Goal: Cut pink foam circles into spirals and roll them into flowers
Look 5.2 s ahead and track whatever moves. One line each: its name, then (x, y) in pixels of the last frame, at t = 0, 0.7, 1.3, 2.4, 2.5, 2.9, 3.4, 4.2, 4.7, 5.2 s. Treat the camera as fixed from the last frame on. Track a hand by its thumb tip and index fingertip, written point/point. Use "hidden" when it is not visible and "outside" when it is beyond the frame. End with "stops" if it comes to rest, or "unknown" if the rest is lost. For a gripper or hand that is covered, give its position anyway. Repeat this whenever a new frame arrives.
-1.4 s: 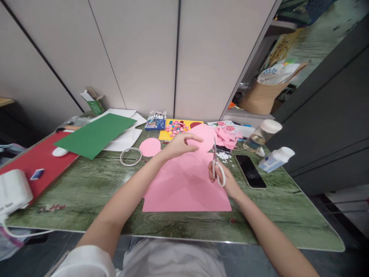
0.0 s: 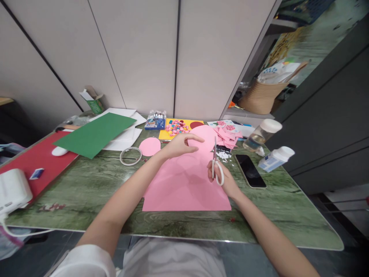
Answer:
pink foam circle: (202, 139) (201, 137) (196, 132) (200, 138) stops
left hand: (196, 149)/(204, 141) (196, 146)/(202, 139) (193, 141)/(197, 133) (195, 146)/(202, 136) (194, 145)/(202, 136) (194, 146)/(202, 136) (195, 146)/(203, 136) (193, 147)/(204, 138) stops

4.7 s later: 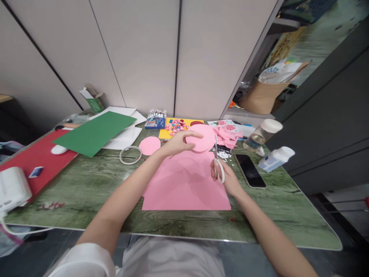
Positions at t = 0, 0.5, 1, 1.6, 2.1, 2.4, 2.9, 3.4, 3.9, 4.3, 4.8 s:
right hand: (215, 163)/(212, 168) (215, 163)/(212, 169) (214, 163)/(212, 169) (220, 159)/(214, 166) (225, 155)/(218, 164) (228, 156)/(216, 162) (215, 165)/(209, 168) stops

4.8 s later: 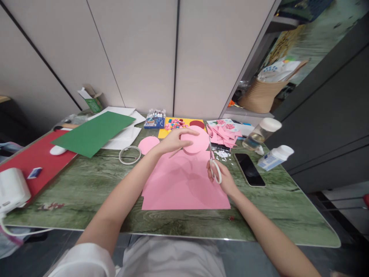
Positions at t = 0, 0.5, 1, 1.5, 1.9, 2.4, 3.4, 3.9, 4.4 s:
white-handled scissors: (212, 159) (212, 159) (213, 160) (213, 159) (212, 159) (221, 155) (211, 165) (214, 162) (214, 162)
pink foam circle: (195, 139) (195, 139) (195, 140) (194, 139) (194, 138) (194, 136) (198, 131) (200, 139) (200, 141)
left hand: (191, 143)/(199, 134) (190, 142)/(199, 133) (189, 143)/(200, 135) (189, 140)/(197, 135) (189, 140)/(197, 134) (189, 140)/(197, 132) (198, 138)/(197, 127) (203, 149)/(200, 137) (203, 151)/(200, 139)
right hand: (211, 164)/(209, 169) (212, 164)/(209, 170) (212, 164)/(209, 170) (211, 164)/(210, 171) (211, 164)/(211, 171) (224, 155)/(219, 163) (213, 170)/(206, 175) (215, 167)/(206, 171) (215, 166)/(209, 173)

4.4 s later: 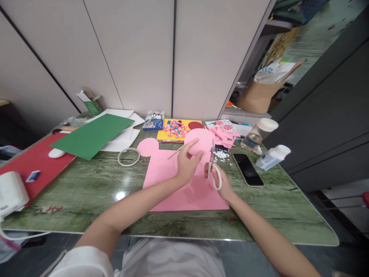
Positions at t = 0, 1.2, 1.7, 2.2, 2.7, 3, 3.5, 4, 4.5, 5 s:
left hand: (201, 152)/(198, 140) (200, 149)/(196, 136) (199, 149)/(196, 135) (199, 149)/(198, 135) (197, 147)/(199, 132) (196, 146)/(200, 136) (200, 149)/(200, 138) (199, 149)/(202, 141) stops

